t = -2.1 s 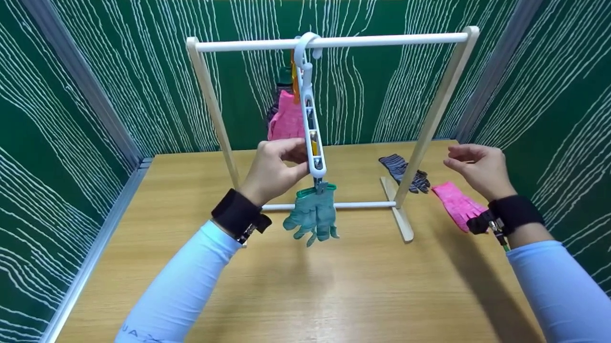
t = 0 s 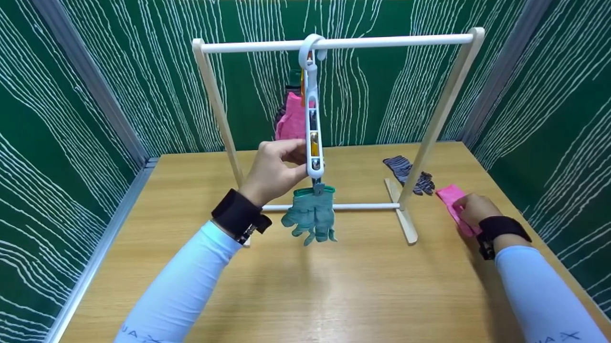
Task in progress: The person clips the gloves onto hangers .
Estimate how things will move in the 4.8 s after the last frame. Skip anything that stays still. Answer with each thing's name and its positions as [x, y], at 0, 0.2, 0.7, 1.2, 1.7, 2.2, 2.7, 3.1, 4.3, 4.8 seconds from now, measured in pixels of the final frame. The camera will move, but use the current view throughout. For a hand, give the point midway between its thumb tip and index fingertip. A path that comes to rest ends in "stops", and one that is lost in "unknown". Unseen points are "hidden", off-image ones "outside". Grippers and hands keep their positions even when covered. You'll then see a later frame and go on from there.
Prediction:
pink glove: [455, 206] [453, 208] [449, 215] [450, 213] [448, 215] [448, 223] stops
left hand: [331, 154] [331, 155] [332, 154] [331, 155] [329, 155] [328, 153] [327, 152] [326, 151] [321, 148] [319, 145]
right hand: [472, 209] [470, 211] [460, 215] [464, 206] [464, 209] [461, 217] [462, 220] unknown

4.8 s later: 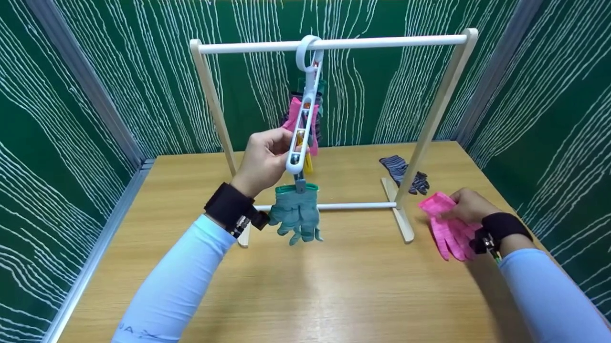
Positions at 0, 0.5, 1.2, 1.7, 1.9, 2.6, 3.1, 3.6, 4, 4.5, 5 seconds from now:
pink glove: [447, 224] [437, 219] [419, 211] [408, 206] [402, 206] [380, 203] [363, 202] [348, 199] [340, 197] [336, 194] [335, 193]
right hand: [452, 216] [440, 210] [425, 203] [414, 197] [409, 196] [387, 194] [369, 191] [355, 188] [343, 184] [340, 183] [336, 181]

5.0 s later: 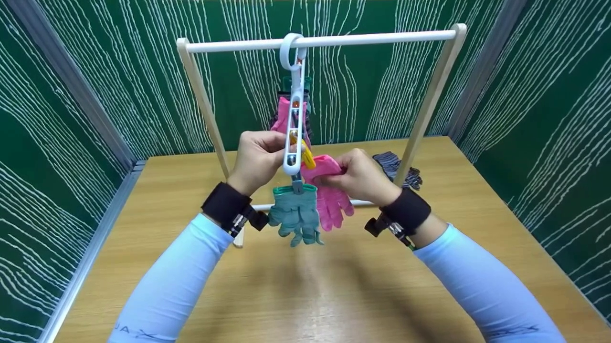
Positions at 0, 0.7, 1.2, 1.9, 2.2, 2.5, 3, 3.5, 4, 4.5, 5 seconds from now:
left hand: [311, 143] [314, 149] [315, 150] [300, 132] [307, 127] [312, 129] stops

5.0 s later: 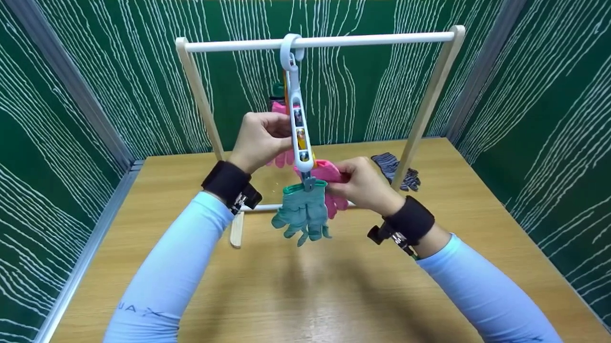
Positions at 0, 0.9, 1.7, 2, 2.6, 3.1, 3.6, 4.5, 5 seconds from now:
pink glove: [329, 188] [311, 185] stops
right hand: [334, 181] [366, 167] [398, 164] [410, 164] [427, 166] [428, 166] [424, 165] [417, 176] [414, 183]

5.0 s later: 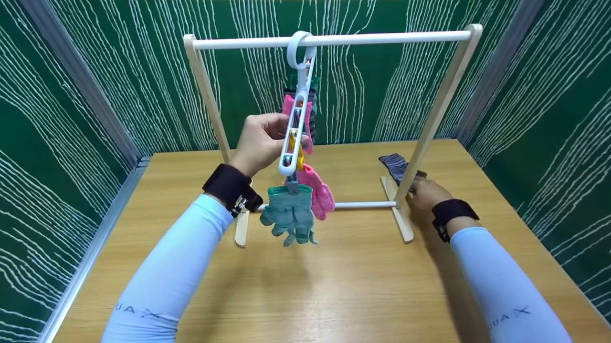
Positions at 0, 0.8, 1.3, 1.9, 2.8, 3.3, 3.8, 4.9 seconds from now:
gray and black striped glove: [402, 171] [402, 171] [402, 172] [412, 182] [419, 202] [421, 210] stops
right hand: [423, 186] [419, 189] [420, 191] [430, 202] [440, 222] [439, 212] [435, 195] [433, 198]

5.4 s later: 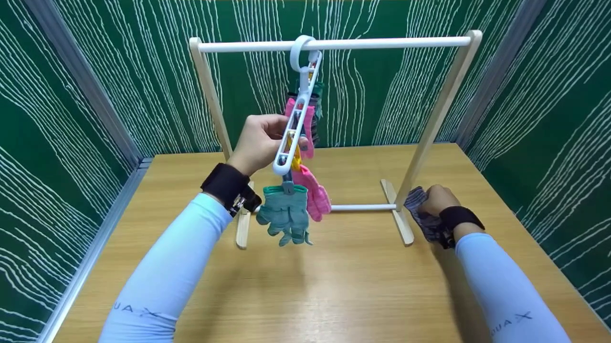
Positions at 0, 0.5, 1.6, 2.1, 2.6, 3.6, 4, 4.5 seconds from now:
gray and black striped glove: [427, 217] [428, 217] [438, 207] [440, 202] [445, 197] [452, 187] [445, 183] [429, 180]
right hand: [434, 205] [436, 208] [448, 196] [457, 190] [458, 188] [462, 175] [455, 171] [439, 168]

